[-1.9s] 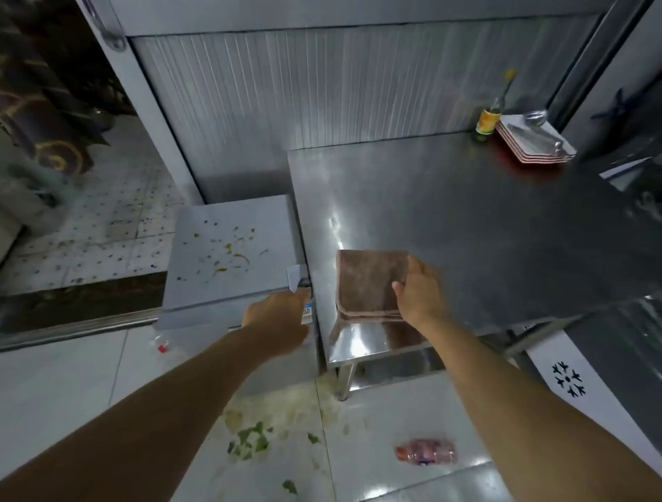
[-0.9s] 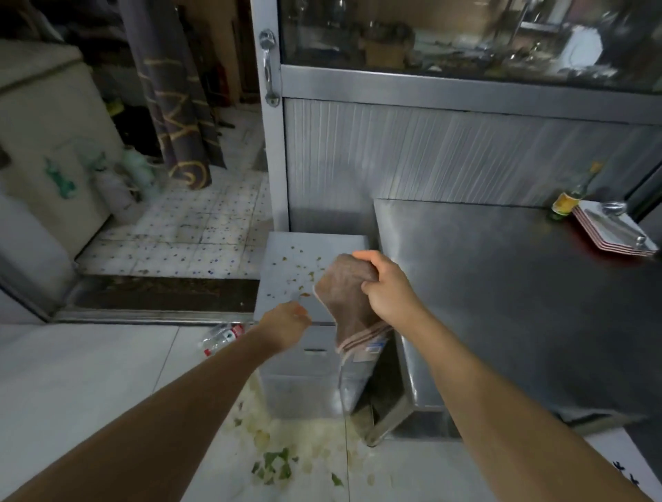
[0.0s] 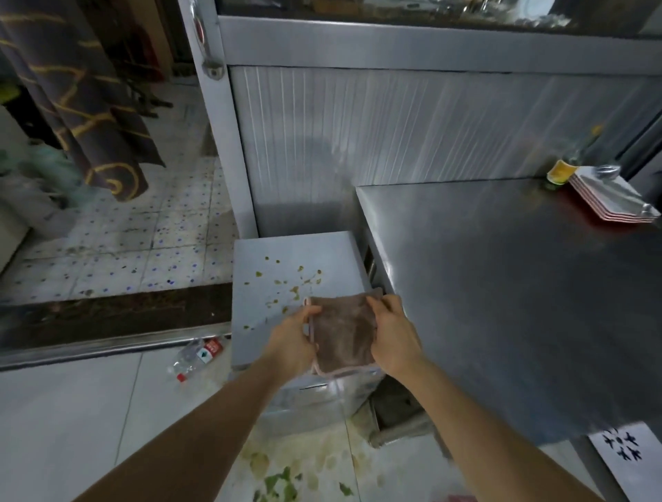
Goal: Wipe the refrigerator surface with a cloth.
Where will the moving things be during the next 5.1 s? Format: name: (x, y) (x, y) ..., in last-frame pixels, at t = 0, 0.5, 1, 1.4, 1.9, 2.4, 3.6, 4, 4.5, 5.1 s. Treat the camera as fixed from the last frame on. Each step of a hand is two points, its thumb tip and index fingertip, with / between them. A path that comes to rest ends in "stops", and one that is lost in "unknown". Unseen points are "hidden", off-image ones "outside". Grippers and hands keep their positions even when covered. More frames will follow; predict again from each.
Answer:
brown folded cloth: (342, 333) (344, 304) (335, 271) (333, 249) (306, 295) (297, 255) (253, 263) (252, 299) (295, 256) (343, 293)
left hand: (314, 344)/(319, 305) (308, 293)/(315, 263) (286, 252)/(297, 238) (287, 251)/(297, 237) (245, 265)/(257, 248) (245, 265)/(257, 249) (206, 281)/(216, 262) (219, 272)/(227, 252) (248, 266)/(257, 242) (273, 275)/(286, 254)
right hand: (362, 329)/(366, 294) (343, 289)/(354, 271) (324, 263)/(337, 246) (320, 235)/(325, 229) (288, 294)/(294, 276) (279, 249)/(285, 233) (231, 257)/(233, 240) (228, 304)/(229, 282) (277, 249)/(283, 232) (331, 278)/(346, 262)

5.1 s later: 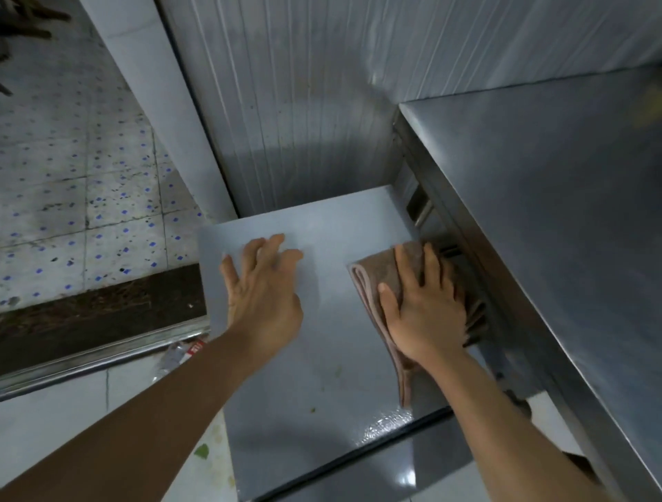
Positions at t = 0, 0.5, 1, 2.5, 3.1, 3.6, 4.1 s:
brown folded cloth: (409, 305) (399, 265) (353, 348) (285, 359) (411, 356) (456, 387) (486, 431)
left hand: (280, 289)/(296, 247) (313, 300)/(325, 263) (244, 351)/(252, 310) (194, 416)/(207, 359) (320, 369)/(336, 326) (335, 377)/(333, 344) (324, 383)/(338, 344)
right hand: (385, 281)/(401, 245) (371, 252)/(385, 217) (315, 354)/(314, 301) (243, 356)/(259, 302) (378, 336)/(406, 290) (429, 363)/(450, 320) (475, 429)/(473, 374)

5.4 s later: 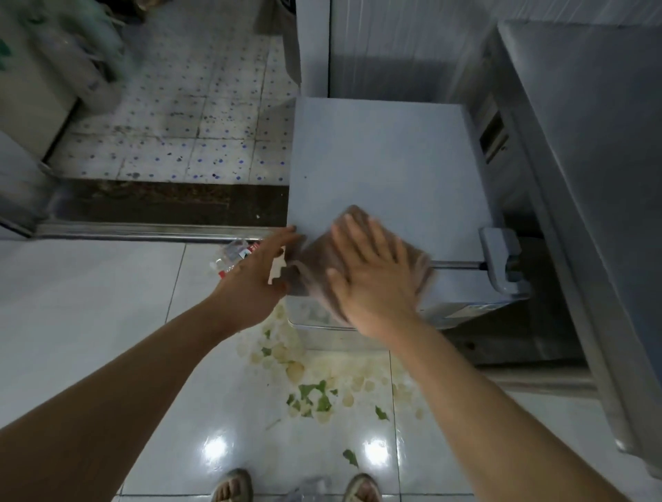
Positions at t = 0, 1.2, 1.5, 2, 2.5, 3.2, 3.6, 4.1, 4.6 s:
brown folded cloth: (359, 264) (373, 279) (460, 282) (472, 236) (460, 213) (415, 128) (370, 189) (350, 126) (317, 180)
left hand: (284, 280)/(300, 230) (280, 285)/(306, 245) (342, 269)/(358, 241) (352, 241)/(362, 222) (361, 175)/(361, 144) (358, 168)/(346, 128) (312, 188)/(303, 148) (280, 182)/(275, 141) (267, 200)/(263, 160)
right hand: (334, 264)/(342, 221) (342, 303)/(355, 253) (431, 287)/(453, 249) (452, 211)/(473, 184) (432, 192)/(459, 166) (385, 120)/(390, 96) (346, 193)/(339, 163) (318, 114)/(326, 93) (281, 183)/(278, 157)

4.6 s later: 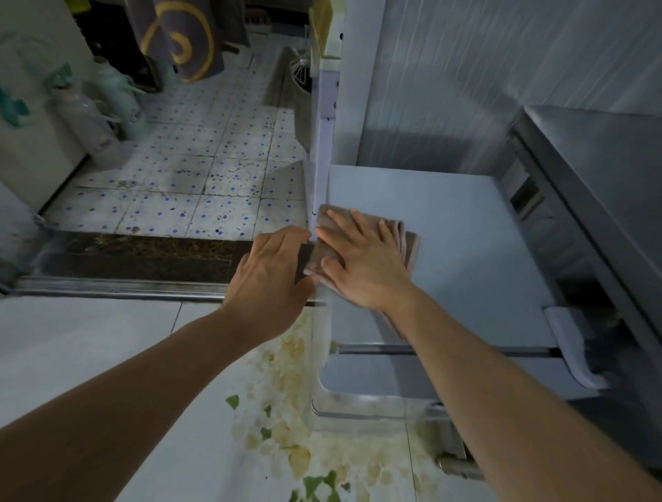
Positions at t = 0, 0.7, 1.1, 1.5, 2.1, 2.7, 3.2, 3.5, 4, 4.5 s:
brown folded cloth: (362, 252) (536, 372) (431, 392) (546, 406) (498, 423) (458, 428) (402, 412) (495, 422) (371, 382) (340, 393)
left hand: (313, 275)/(310, 231) (385, 379)/(371, 341) (363, 378)/(371, 353) (363, 392)/(373, 360) (396, 413)/(411, 382) (361, 408)/(371, 382) (316, 396)/(335, 393) (317, 396)/(338, 397) (268, 419)/(274, 417) (285, 423)/(292, 416)
right hand: (324, 254)/(318, 225) (511, 368)/(502, 324) (387, 389)/(396, 347) (532, 395)/(553, 362) (470, 413)/(500, 401) (426, 419)/(449, 407) (363, 400)/(382, 399) (465, 402)/(522, 393) (320, 380)/(319, 355) (318, 402)/(307, 382)

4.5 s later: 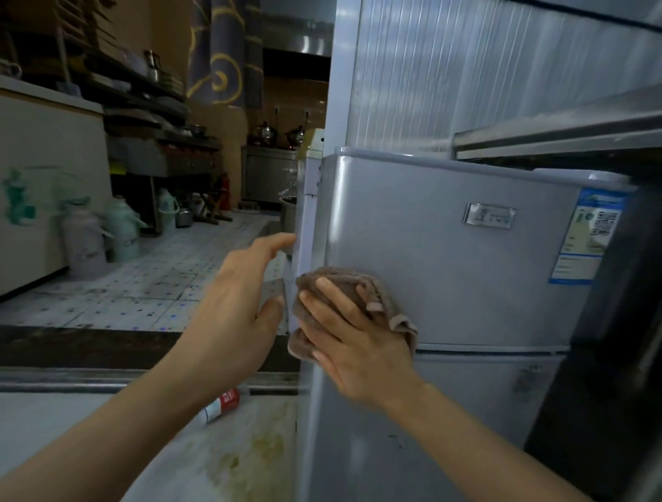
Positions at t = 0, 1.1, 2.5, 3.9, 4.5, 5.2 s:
brown folded cloth: (350, 316) (559, 320) (411, 323) (428, 367) (549, 365) (518, 393)
left hand: (283, 290)/(299, 227) (352, 289)/(330, 281) (322, 332)/(329, 321) (333, 357)/(318, 352) (314, 374)/(308, 362) (321, 415)/(314, 413)
right hand: (320, 341)/(305, 299) (543, 310)/(582, 281) (369, 340)/(374, 291) (379, 381)/(387, 333) (528, 355)/(565, 328) (474, 384)/(511, 351)

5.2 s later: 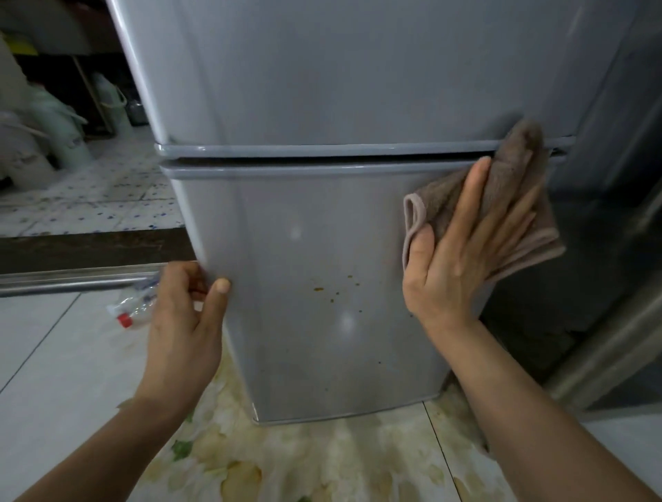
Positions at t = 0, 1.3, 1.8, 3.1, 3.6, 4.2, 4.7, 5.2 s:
brown folded cloth: (484, 215) (252, 203) (265, 339) (401, 308) (447, 273) (445, 336) (342, 408) (336, 422)
left hand: (221, 274)/(216, 274) (173, 342)/(168, 294) (160, 364)/(154, 321) (248, 333)/(224, 319) (246, 331)/(222, 317) (253, 344)/(218, 314) (325, 381)/(335, 371) (288, 349)/(304, 350)
right hand: (424, 213)/(482, 160) (218, 239)/(168, 197) (251, 353)/(231, 341) (367, 327)/(364, 289) (415, 272)/(467, 235) (437, 328)/(473, 292) (380, 389)/(358, 322) (376, 417)/(393, 329)

